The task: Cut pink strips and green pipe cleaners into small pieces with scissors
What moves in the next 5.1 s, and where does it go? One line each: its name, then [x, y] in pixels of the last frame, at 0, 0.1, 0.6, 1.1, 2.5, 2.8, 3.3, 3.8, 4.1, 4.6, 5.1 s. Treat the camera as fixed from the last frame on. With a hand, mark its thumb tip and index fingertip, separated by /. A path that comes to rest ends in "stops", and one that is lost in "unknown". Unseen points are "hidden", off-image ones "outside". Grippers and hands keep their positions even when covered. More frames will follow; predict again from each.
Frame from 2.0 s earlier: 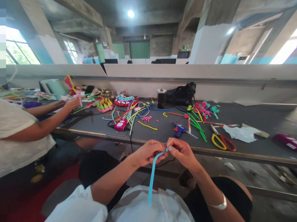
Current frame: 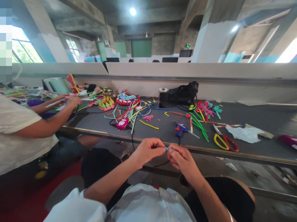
light blue pipe cleaner: [166, 149] [166, 149] [146, 166] [146, 166] [146, 168] [146, 166] [146, 166] [147, 166] [147, 165] [147, 167] [142, 165]
left hand: [167, 151]/[164, 153] [167, 150]/[164, 152] [167, 150]/[163, 152] [166, 151]/[162, 153] [162, 148]/[157, 149] [161, 147]/[157, 149] [164, 150]/[161, 152] [164, 148]/[161, 152] [163, 148]/[159, 150] [162, 150]/[159, 151] [160, 156]/[158, 156]
right hand: [168, 150]/[171, 158] [169, 151]/[172, 160] [169, 153]/[170, 162] [169, 154]/[172, 164] [163, 152]/[165, 157] [162, 150]/[164, 156] [167, 153]/[171, 163] [166, 151]/[170, 161] [165, 151]/[168, 162] [165, 152]/[168, 161] [164, 157]/[167, 163]

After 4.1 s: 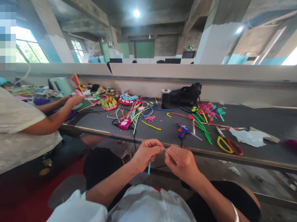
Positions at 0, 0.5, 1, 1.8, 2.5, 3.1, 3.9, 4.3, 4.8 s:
light blue pipe cleaner: [149, 165] [150, 167] [144, 166] [148, 150] [150, 129] [152, 127] [156, 128] [155, 127] [153, 128]
left hand: [166, 149]/[162, 151] [165, 150]/[162, 152] [163, 156]/[161, 157] [165, 141]/[163, 142] [162, 124]/[162, 125] [164, 119]/[163, 122] [164, 121]/[164, 122] [165, 118]/[164, 121] [165, 117]/[163, 121]
right hand: [168, 152]/[170, 163] [168, 153]/[170, 162] [167, 158]/[170, 164] [168, 143]/[169, 147] [165, 126]/[163, 128] [169, 122]/[165, 123] [171, 122]/[165, 121] [169, 121]/[164, 120] [169, 118]/[167, 114]

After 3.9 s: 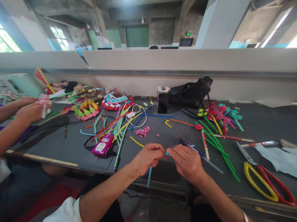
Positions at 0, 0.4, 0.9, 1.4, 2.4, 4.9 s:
light blue pipe cleaner: [150, 171] [149, 170] [145, 170] [152, 173] [144, 146] [144, 151]
left hand: [164, 157]/[164, 157] [167, 153]/[164, 156] [166, 148]/[163, 151] [168, 154]/[166, 156] [132, 139]/[133, 138] [105, 128]/[103, 130]
right hand: [176, 155]/[166, 151] [173, 153]/[163, 150] [172, 147]/[169, 139] [169, 150]/[168, 153] [157, 150]/[156, 152] unknown

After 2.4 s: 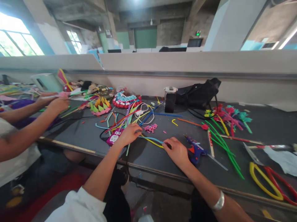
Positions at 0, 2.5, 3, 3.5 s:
red pipe cleaner: [122, 120] [124, 118] [117, 102] hidden
left hand: [141, 132]/[142, 132] [116, 123]/[115, 124] [109, 109]/[108, 109] [115, 114]/[115, 113]

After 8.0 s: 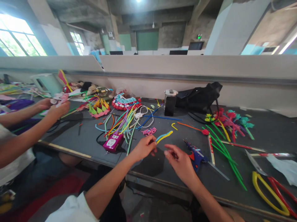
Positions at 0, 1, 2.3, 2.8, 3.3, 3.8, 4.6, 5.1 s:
light blue pipe cleaner: [160, 138] [164, 155] [165, 152] [157, 156] [152, 158] stops
yellow pipe cleaner: [160, 140] [161, 161] [165, 153] [160, 154] [145, 150] stops
left hand: [157, 144]/[156, 145] [167, 148]/[166, 152] [168, 151]/[169, 153] [159, 154]/[158, 159] [148, 139]/[148, 143] [143, 127]/[144, 129] [146, 130]/[149, 130] [147, 127]/[148, 127]
right hand: [165, 152]/[163, 148] [165, 146]/[166, 155] [168, 144]/[171, 151] [167, 144]/[169, 150] [166, 146]/[167, 149] [170, 146]/[169, 145] [167, 149]/[164, 151] [217, 146]/[224, 145]

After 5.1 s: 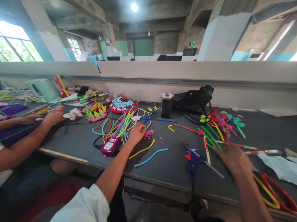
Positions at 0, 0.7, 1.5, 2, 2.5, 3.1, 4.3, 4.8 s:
light blue pipe cleaner: [151, 157] [150, 157] [138, 150] stops
yellow pipe cleaner: [143, 150] [152, 142] [136, 149] stops
bunch of green pipe cleaners: [213, 139] [213, 147] [163, 151] [162, 150] [162, 150] [163, 147] [163, 153] [168, 150]
left hand: [144, 129]/[146, 129] [156, 151]/[153, 148] [163, 142]/[166, 143] [164, 141]/[163, 143] [163, 140]/[161, 142] [165, 141]/[162, 142] [154, 125]/[154, 128] [166, 134]/[169, 139]
right hand: [212, 145]/[218, 144] [212, 145]/[212, 148] [162, 149]/[161, 154] [168, 145]/[165, 153] [168, 147]/[167, 153] [164, 149]/[166, 155] [163, 152]/[164, 157] [166, 147]/[165, 151]

